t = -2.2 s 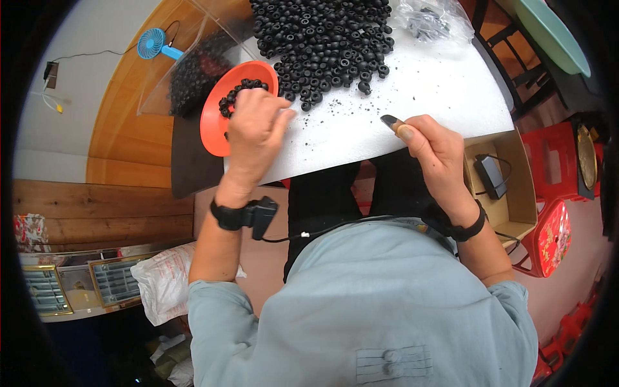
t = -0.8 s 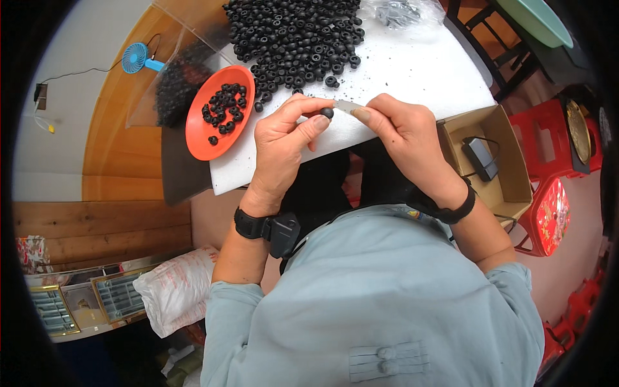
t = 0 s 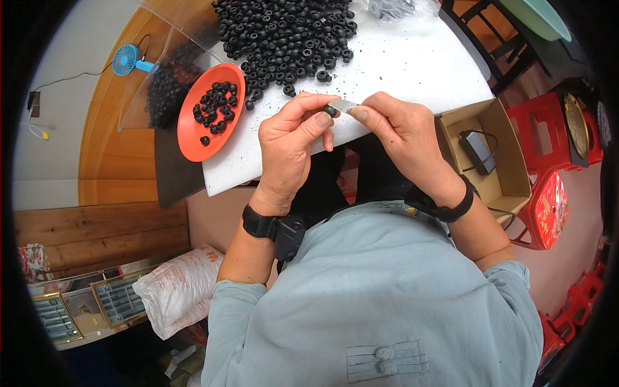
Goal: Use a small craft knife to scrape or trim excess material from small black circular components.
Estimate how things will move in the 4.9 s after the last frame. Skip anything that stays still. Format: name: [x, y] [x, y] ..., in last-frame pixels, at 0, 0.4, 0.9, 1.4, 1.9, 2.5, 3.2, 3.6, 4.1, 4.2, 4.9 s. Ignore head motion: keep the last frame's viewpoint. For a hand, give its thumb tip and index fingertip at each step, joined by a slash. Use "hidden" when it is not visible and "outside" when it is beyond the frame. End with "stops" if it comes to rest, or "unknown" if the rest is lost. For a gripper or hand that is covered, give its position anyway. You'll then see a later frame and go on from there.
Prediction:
small craft knife with pale green handle: [348, 107] [348, 109] [349, 113] [347, 113] [343, 121] [354, 99] [359, 81] [362, 85] [363, 88] [365, 90] [356, 89]
small black circular component: [250, 104] [250, 104] [250, 104] [250, 104] [250, 104] [247, 109] [246, 111] [288, 111] [293, 114] [295, 113] [305, 106]
left hand: [326, 114]/[336, 96] [327, 113]/[338, 95] [326, 113]/[339, 98] [326, 114]/[339, 98] [327, 117]/[338, 104] [243, 114]/[254, 99] [232, 124]/[246, 102] [247, 110]/[258, 99] [290, 119]/[292, 107] [293, 122]/[298, 111] [288, 111]/[288, 104]
right hand: [357, 109]/[366, 118] [356, 112]/[367, 119] [357, 116]/[369, 123] [355, 114]/[367, 121] [354, 124]/[363, 131] [365, 101]/[376, 112] [369, 84]/[380, 92] [370, 85]/[379, 94] [369, 87]/[380, 92] stops

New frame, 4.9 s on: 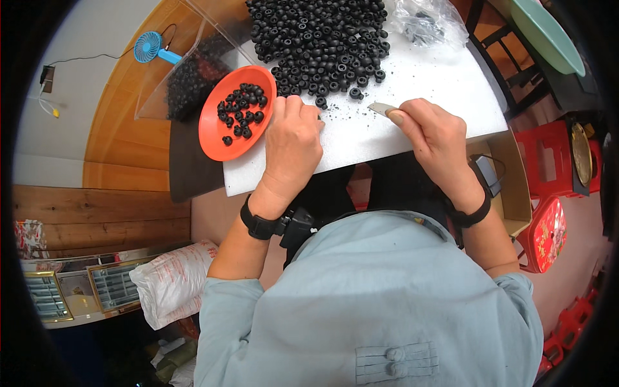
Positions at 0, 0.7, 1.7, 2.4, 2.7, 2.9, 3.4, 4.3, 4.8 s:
small craft knife with pale green handle: [385, 110] [371, 111] [369, 116] [382, 109] [386, 110] [384, 111] [374, 115] [372, 118] [386, 122]
small black circular component: [332, 119] [346, 113] [349, 117] [341, 115] [253, 106] [293, 116] [353, 119] hidden hidden
left hand: [316, 121]/[317, 115] [340, 113]/[354, 98] [346, 116]/[360, 103] [337, 116]/[351, 99] [260, 109]/[266, 92] [287, 118]/[298, 100] [349, 118]/[363, 101] [269, 114]/[273, 97] [323, 105]/[317, 101]
right hand: [394, 112]/[406, 120] [379, 114]/[390, 123] [375, 120]/[393, 131] [391, 113]/[389, 122] [395, 116]/[392, 126] [394, 115]/[393, 124] [383, 118]/[389, 126] [380, 123]/[393, 129] [393, 122]/[394, 127]

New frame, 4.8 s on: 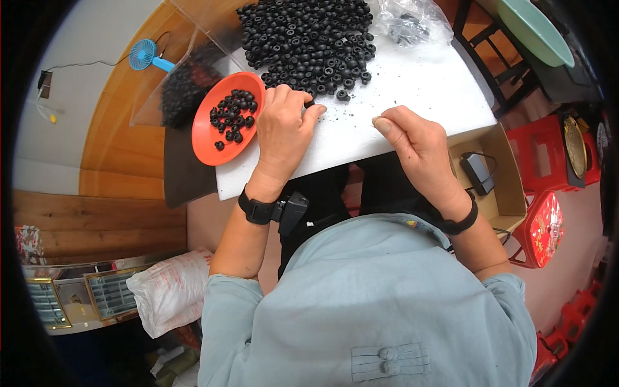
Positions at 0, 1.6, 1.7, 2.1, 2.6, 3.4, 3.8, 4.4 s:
small craft knife with pale green handle: [374, 120] [439, 80] [445, 73] [472, 110] [437, 67] [429, 105] [441, 108] [454, 99]
left hand: [314, 107]/[308, 103] [289, 105]/[292, 98] [296, 104]/[301, 96] [367, 120]/[372, 108] [423, 111]/[425, 111] [430, 140]/[422, 140] [432, 138]/[427, 140] [401, 128]/[405, 126]
right hand: [382, 120]/[383, 125] [445, 90]/[445, 85] [458, 92]/[455, 84] [475, 93]/[465, 86] [438, 80]/[434, 91] [433, 99]/[439, 102] [459, 74]/[443, 86] [461, 80]/[432, 93]

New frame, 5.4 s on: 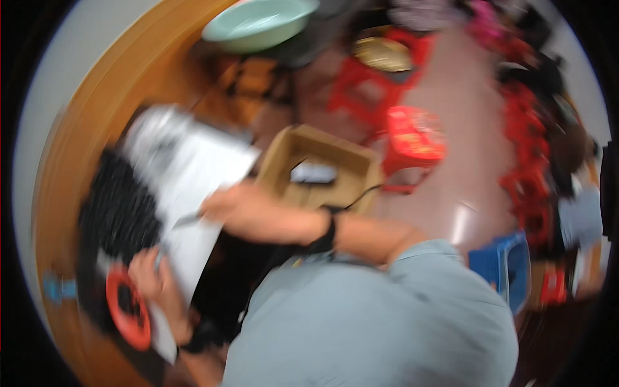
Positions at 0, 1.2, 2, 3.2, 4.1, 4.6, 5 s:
small craft knife with pale green handle: [193, 219] [193, 249] [178, 274] [175, 256] [174, 253] [176, 255] [176, 248]
small black circular component: hidden [160, 263] [155, 290] [166, 266] stops
left hand: [160, 261]/[156, 251] [164, 264]/[157, 263] [153, 293]/[149, 283] [162, 270]/[162, 253] [164, 272]/[163, 251] [165, 272]/[167, 252] [162, 269]/[163, 248]
right hand: [212, 217]/[207, 213] [194, 239]/[188, 229] [186, 268]/[182, 267] [176, 252]/[185, 245] [175, 252]/[193, 242] [177, 254]/[196, 243] [178, 247]/[193, 242]

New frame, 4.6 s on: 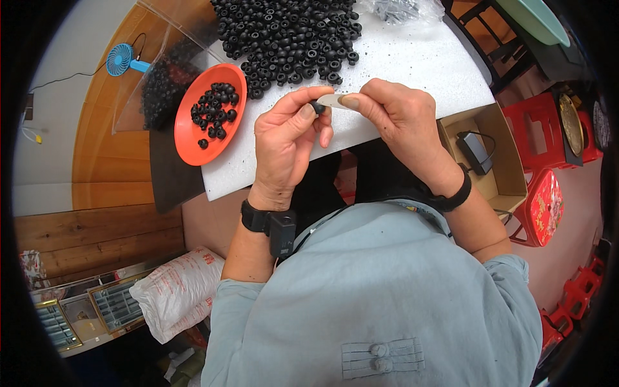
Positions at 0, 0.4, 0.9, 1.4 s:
small craft knife with pale green handle: [337, 101] [345, 94] [357, 101] [267, 199]
left hand: [308, 106]/[327, 89] [310, 100]/[330, 81] [246, 102]/[251, 86] [267, 52]/[261, 42]
right hand: [344, 100]/[370, 109] [353, 94]/[367, 105] [362, 99]/[372, 110] [262, 195]/[264, 176]

